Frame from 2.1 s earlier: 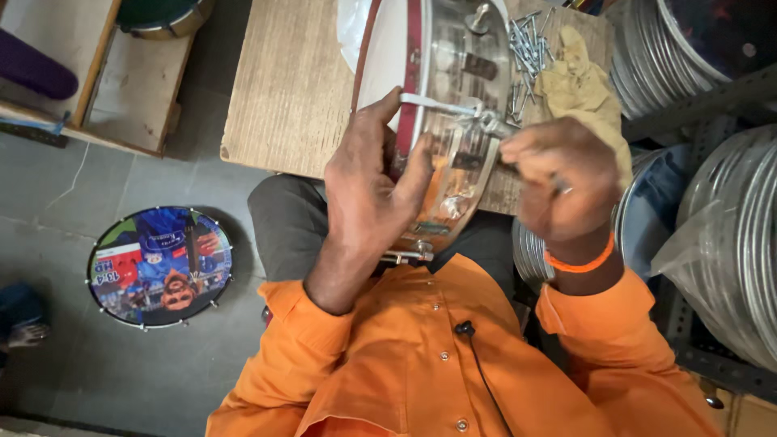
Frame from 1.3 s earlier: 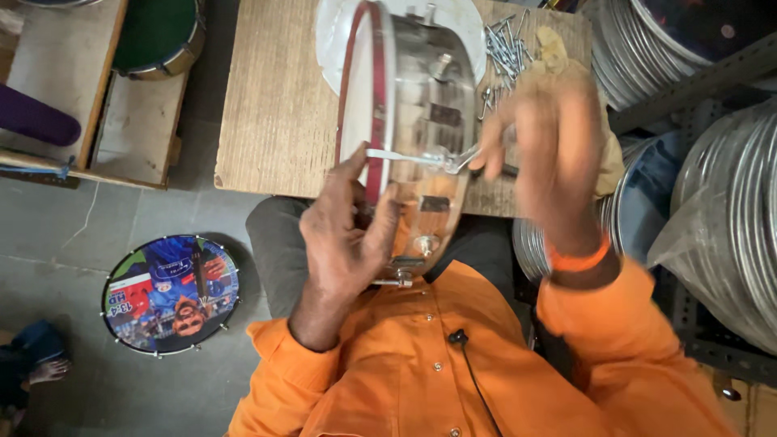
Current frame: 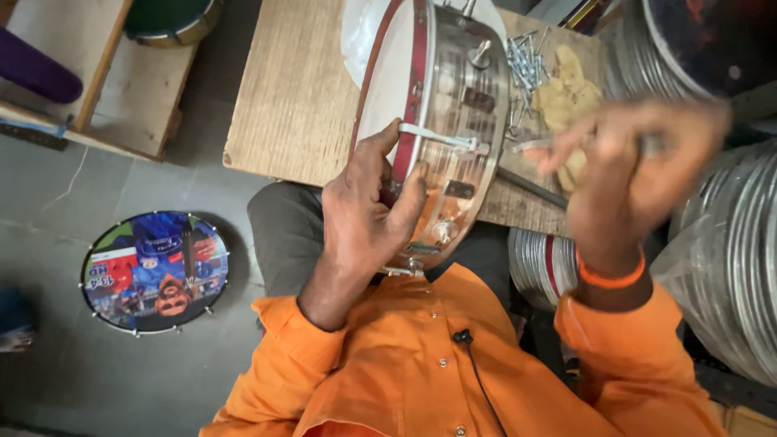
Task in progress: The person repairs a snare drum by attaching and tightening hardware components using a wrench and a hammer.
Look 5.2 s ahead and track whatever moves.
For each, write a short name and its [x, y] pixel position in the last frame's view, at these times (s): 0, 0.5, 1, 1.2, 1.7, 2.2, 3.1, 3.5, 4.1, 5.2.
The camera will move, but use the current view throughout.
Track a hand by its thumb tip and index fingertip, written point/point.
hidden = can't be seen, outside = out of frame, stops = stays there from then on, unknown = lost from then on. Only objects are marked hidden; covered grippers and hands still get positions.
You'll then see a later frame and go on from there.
small steel wrench: [549, 143] [520, 126] [495, 164] [513, 178] [506, 153] [510, 105] [517, 91] [488, 161] [545, 137] [506, 144]
left hand: [419, 171]/[391, 120] [424, 179]/[395, 130] [420, 168]/[390, 120] [424, 168]/[392, 119] [418, 163]/[387, 115] [425, 173]/[396, 123] [426, 167]/[395, 118] [424, 162]/[389, 115] [416, 157]/[383, 111] [414, 148]/[382, 101]
right hand: [598, 128]/[600, 120] [551, 81]/[533, 88] [491, 199]/[502, 207] [508, 159]/[504, 168] [522, 177]/[525, 192] [531, 19]/[516, 21] [551, 36]/[538, 32] [460, 202]/[480, 206] [597, 139]/[589, 127] [523, 152]/[520, 166]

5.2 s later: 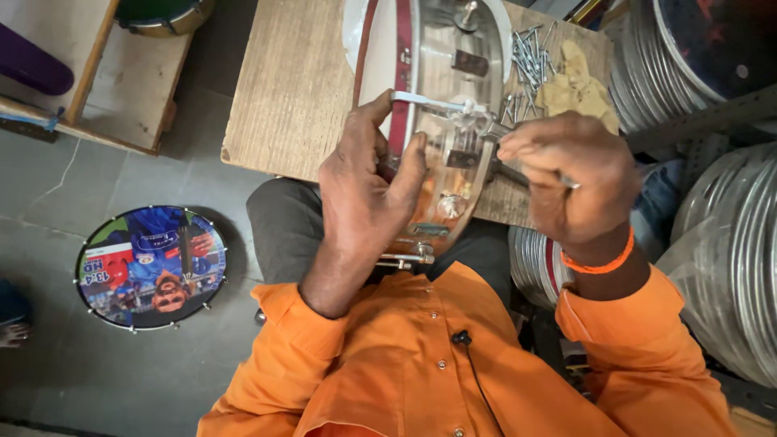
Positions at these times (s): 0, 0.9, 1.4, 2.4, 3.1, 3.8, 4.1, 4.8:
small steel wrench: [510, 136] [554, 102] [484, 145] [490, 150] [549, 107] [519, 97] [507, 58] [486, 121]
left hand: [417, 141]/[386, 93] [421, 143]/[387, 97] [424, 139]/[389, 92] [432, 141]/[392, 90] [425, 139]/[393, 94] [439, 128]/[406, 85] [420, 112]/[392, 69] [428, 111]/[395, 68]
right hand: [528, 144]/[524, 158] [650, 109]/[604, 91] [462, 194]/[479, 204] [461, 188]/[486, 188] [637, 122]/[612, 99] [567, 87]/[541, 98] outside [460, 162]/[471, 180]

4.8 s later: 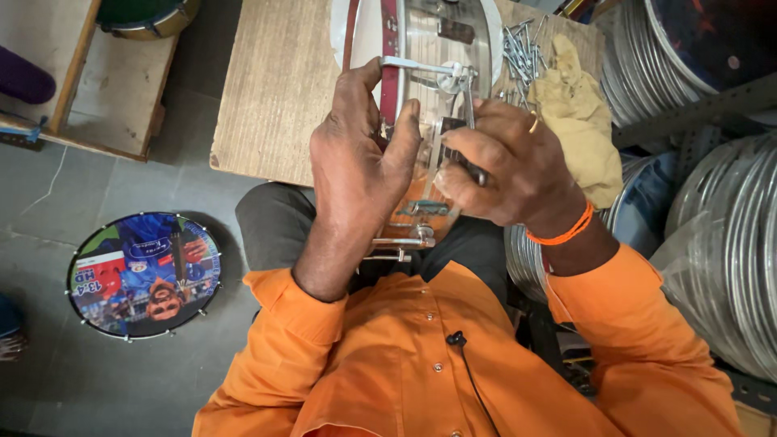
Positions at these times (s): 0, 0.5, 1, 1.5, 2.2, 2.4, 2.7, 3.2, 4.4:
metal snare drum with red rim: [420, 103] [432, 101] [442, 103] [441, 85] [432, 97] [432, 95] [435, 99] [423, 93] [423, 98]
small steel wrench: [469, 115] [500, 35] hidden hidden [450, 92] [449, 103] [481, 111] [497, 132] [495, 135]
steel hook tension rod: hidden hidden hidden [429, 121] [387, 123] [375, 123] [443, 109] [405, 113] [402, 127]
left hand: [413, 108]/[378, 67] [428, 82]/[402, 47] [360, 34]/[363, 10] [415, 53]/[435, 47] [404, 69]/[417, 40] [409, 101]/[414, 68] [431, 121]/[437, 88] [360, 116]/[358, 104] [360, 125]/[360, 111]
right hand: [445, 158]/[456, 175] outside/[521, 7] [472, 122]/[462, 108] [435, 139]/[448, 117] [473, 111]/[472, 121] [470, 114]/[472, 123] [476, 114]/[479, 121] [459, 134]/[459, 106] [458, 135]/[455, 111]

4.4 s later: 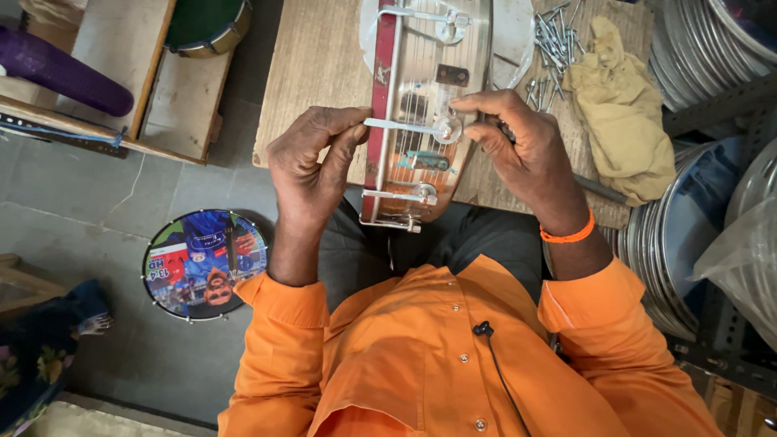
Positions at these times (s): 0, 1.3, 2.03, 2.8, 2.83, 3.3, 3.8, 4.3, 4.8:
metal snare drum with red rim: [427, 95] [440, 99] [447, 94] [438, 91] [438, 88] [454, 73] [422, 93] [420, 88] [414, 91]
small steel wrench: [504, 130] [505, 131] [501, 145] [508, 128] [514, 130] [463, 182] hidden hidden hidden
steel hook tension rod: [404, 126] [419, 126] [425, 119] [388, 105] [418, 121] [438, 174] [471, 147] [497, 124] [519, 106]
left hand: [363, 127]/[362, 113] [398, 156]/[376, 111] [387, 134]/[383, 105] [386, 111]/[373, 110] [403, 120]/[389, 114] [446, 154]/[432, 130] [395, 141]/[362, 93] [389, 139]/[355, 88] [392, 137]/[414, 126]
right hand: [465, 131]/[460, 106] [475, 130]/[471, 108] [462, 128]/[482, 123] [494, 128]/[484, 120] [493, 129]/[477, 124] [442, 195]/[441, 193] [536, 133]/[543, 130] [494, 102]/[505, 96] [548, 104]/[558, 93]

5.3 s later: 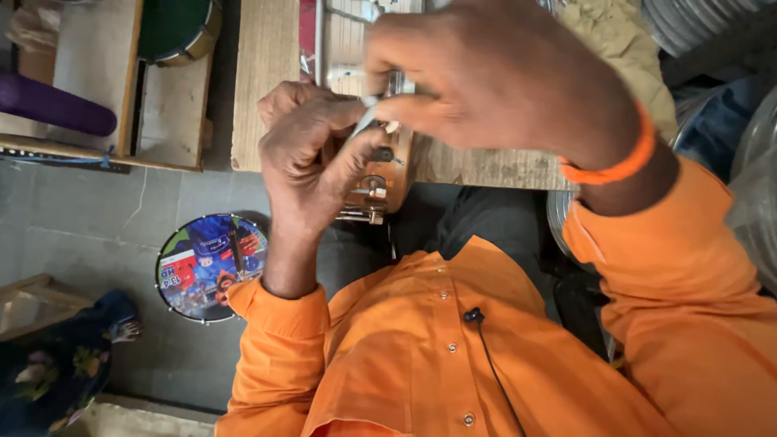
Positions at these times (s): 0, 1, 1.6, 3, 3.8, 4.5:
metal snare drum with red rim: [358, 85] [382, 119] [375, 104] [393, 107] [358, 84] [355, 79]
small steel wrench: hidden [409, 77] [424, 19] [454, 29] [475, 65] hidden
steel hook tension rod: [367, 119] [347, 100] [364, 121] [393, 124] [337, 80] [331, 92]
left hand: [392, 138]/[372, 113] [297, 101]/[272, 90] [318, 126]/[310, 115] [351, 139]/[345, 123] [326, 107]/[291, 79] [322, 115]/[288, 100]
right hand: [381, 112]/[393, 81] [365, 130]/[371, 108] [367, 34]/[372, 58] [404, 43]/[397, 58] outside/[472, 5] [392, 107]/[386, 85]

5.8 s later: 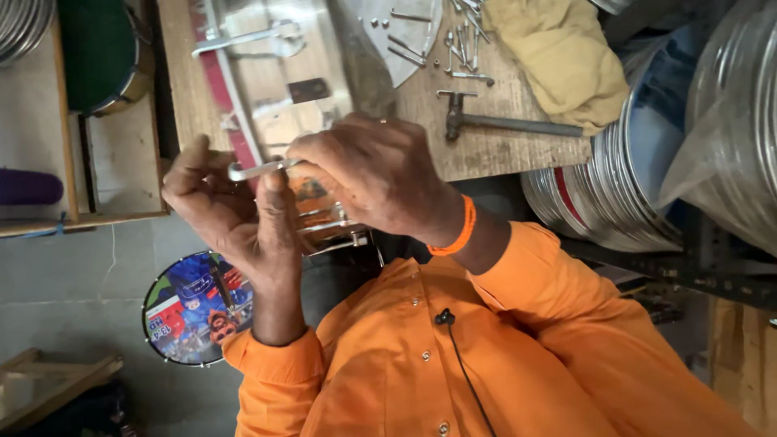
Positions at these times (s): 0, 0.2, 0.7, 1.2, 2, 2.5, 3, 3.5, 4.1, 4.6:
metal snare drum with red rim: [291, 97] [280, 102] [273, 109] [251, 88] [267, 124] [275, 124] [272, 124] [276, 124] [265, 123] [270, 118]
ball-peen hammer: [500, 123] [500, 123] [500, 123] [511, 86] [149, 156] [108, 196] [157, 182] hidden hidden hidden
steel hook tension rod: [261, 169] [406, 62] [378, 50] [378, 50] [378, 50] [378, 50] [378, 50] [378, 50] [378, 50] hidden
left hand: [275, 174]/[218, 153] [265, 171]/[206, 154] [247, 174]/[195, 160] [195, 169]/[149, 161] [235, 136]/[190, 122] [255, 145]/[200, 128] [248, 146]/[199, 132] [257, 145]/[202, 128] [242, 147]/[193, 135] [248, 149]/[196, 128]
right hand: [297, 168]/[299, 153] [394, 90]/[390, 79] [500, 85]/[507, 76] [481, 130]/[481, 108] [407, 117]/[380, 127] [450, 106]/[411, 107] [458, 120]/[427, 110] [429, 135]/[407, 121] [399, 149]/[372, 139] [439, 127]/[414, 120]

